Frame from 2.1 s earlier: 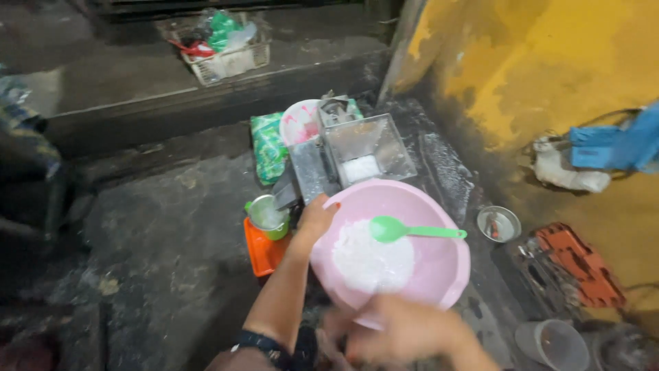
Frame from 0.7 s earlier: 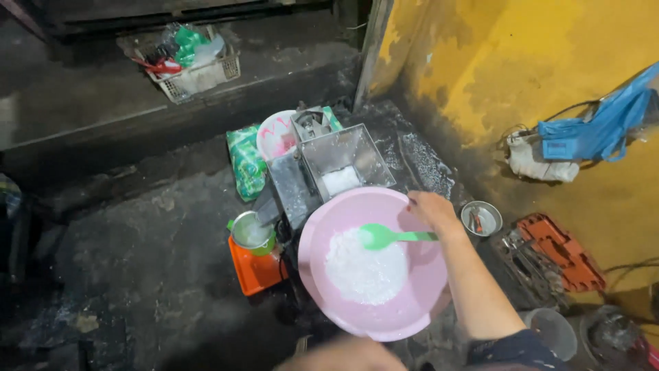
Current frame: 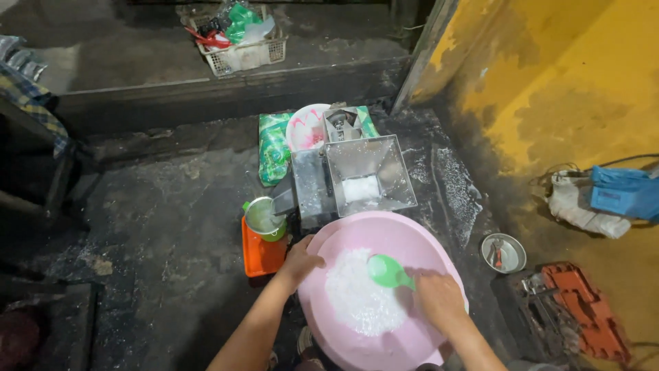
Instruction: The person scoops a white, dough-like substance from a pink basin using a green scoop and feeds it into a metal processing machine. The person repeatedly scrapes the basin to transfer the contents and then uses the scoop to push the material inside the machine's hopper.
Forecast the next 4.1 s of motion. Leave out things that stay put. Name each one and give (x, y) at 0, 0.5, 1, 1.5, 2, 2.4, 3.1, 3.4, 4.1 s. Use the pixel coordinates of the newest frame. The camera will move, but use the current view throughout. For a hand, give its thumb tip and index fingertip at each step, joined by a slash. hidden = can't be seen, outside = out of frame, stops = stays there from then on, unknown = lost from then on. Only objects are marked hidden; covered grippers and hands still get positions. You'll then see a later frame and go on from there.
pink plastic basin: (381, 292) (390, 273) (389, 276) (418, 130) (398, 139) (399, 138) (394, 140) (393, 138) (395, 134)
green plastic scoop: (396, 275) (381, 255) (447, 268) (498, 125) (441, 150) (423, 142) (384, 126) (419, 117) (382, 153)
left hand: (319, 264)/(326, 244) (324, 256)/(331, 232) (336, 242)/(343, 229) (356, 92)/(361, 74) (365, 95)/(370, 76) (365, 96)/(369, 80) (356, 97)/(354, 84) (352, 98)/(349, 86) (350, 102)/(344, 91)
right hand: (426, 288)/(407, 270) (410, 283)/(394, 261) (462, 298)/(461, 279) (497, 167)/(504, 155) (440, 190)/(452, 180) (412, 182)/(429, 168) (397, 155)/(403, 151) (418, 160)/(432, 134) (380, 181)/(391, 173)

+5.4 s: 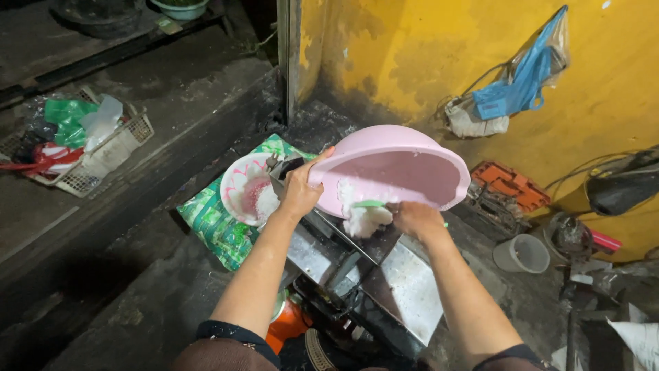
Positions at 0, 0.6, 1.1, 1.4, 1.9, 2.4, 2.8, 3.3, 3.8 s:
pink plastic basin: (388, 173) (389, 174) (390, 173) (390, 175) (388, 175) (359, 152) (169, 207) (81, 355) (158, 354)
green plastic scoop: (379, 205) (393, 172) (399, 205) (408, 178) (399, 171) (386, 243) (368, 237) (388, 217) (377, 210)
left hand: (320, 184)/(333, 152) (319, 188)/(334, 154) (316, 185)/(338, 151) (315, 182)/(335, 150) (315, 182)/(337, 151) (298, 189)/(288, 169) (196, 277)/(193, 278) outside outside
right hand: (395, 214)/(391, 207) (397, 189)/(398, 193) (415, 226)/(413, 226) (420, 209)/(412, 194) (408, 194)/(405, 182) (402, 248)/(396, 251) (389, 243)/(388, 245) (392, 214)/(400, 222) (387, 209)/(384, 208)

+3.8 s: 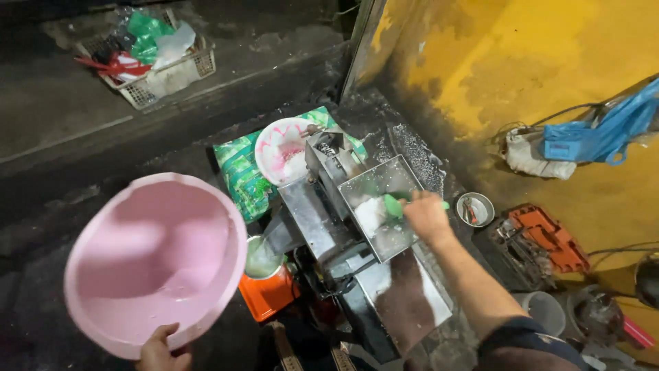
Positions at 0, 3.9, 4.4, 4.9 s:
pink plastic basin: (155, 266) hidden hidden (223, 24)
green plastic scoop: (399, 207) hidden hidden (226, 172)

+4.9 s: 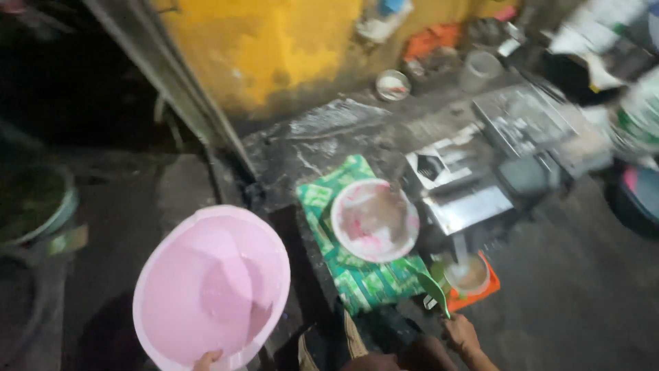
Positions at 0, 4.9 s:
green plastic scoop: (437, 293) (515, 117)
right hand: (442, 314)/(439, 321) (531, 121)/(527, 124)

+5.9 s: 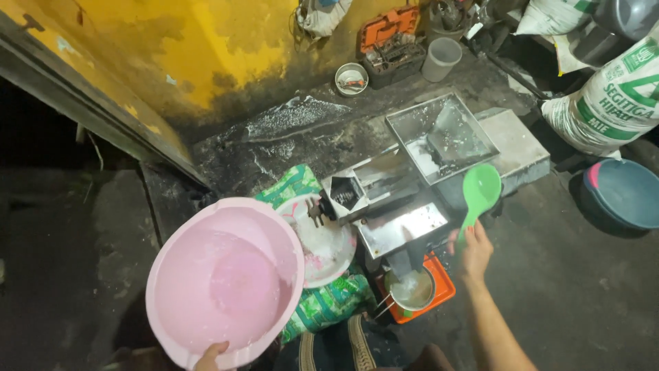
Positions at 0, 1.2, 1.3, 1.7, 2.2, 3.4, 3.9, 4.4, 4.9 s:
pink plastic basin: (226, 283) (173, 304) (176, 304) (184, 297) (196, 286) (196, 276) (206, 272) (220, 266) (206, 271)
green plastic scoop: (477, 202) outside outside outside outside (440, 327) (446, 350) (451, 369) (448, 354)
left hand: (228, 339)/(227, 345) outside/(145, 358) outside/(149, 359) (177, 366)/(158, 352) (189, 352)/(167, 335) (195, 339)/(169, 330) (200, 336)/(182, 325) (209, 330)/(190, 315) (200, 335)/(177, 321)
right hand: (465, 227)/(461, 228) outside outside outside outside (440, 345)/(438, 341) (444, 369)/(442, 363) outside outside/(446, 367)

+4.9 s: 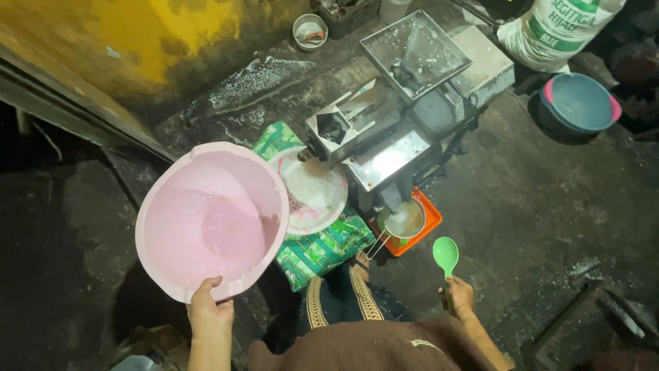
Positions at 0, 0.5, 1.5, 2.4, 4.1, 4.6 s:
pink plastic basin: (211, 223) (210, 224) (227, 200) (246, 179) (232, 201) (176, 254)
green plastic scoop: (447, 262) (440, 246) (434, 209) (445, 213) (439, 223) hidden
left hand: (221, 280)/(194, 275) (221, 278)/(195, 274) (237, 246)/(235, 248) (256, 226)/(229, 226) (245, 250)/(223, 249) (194, 309)/(171, 313)
right hand: (447, 277)/(447, 273) (443, 260)/(440, 258) (437, 221)/(434, 222) (446, 228)/(440, 227) (442, 237)/(437, 238) unknown

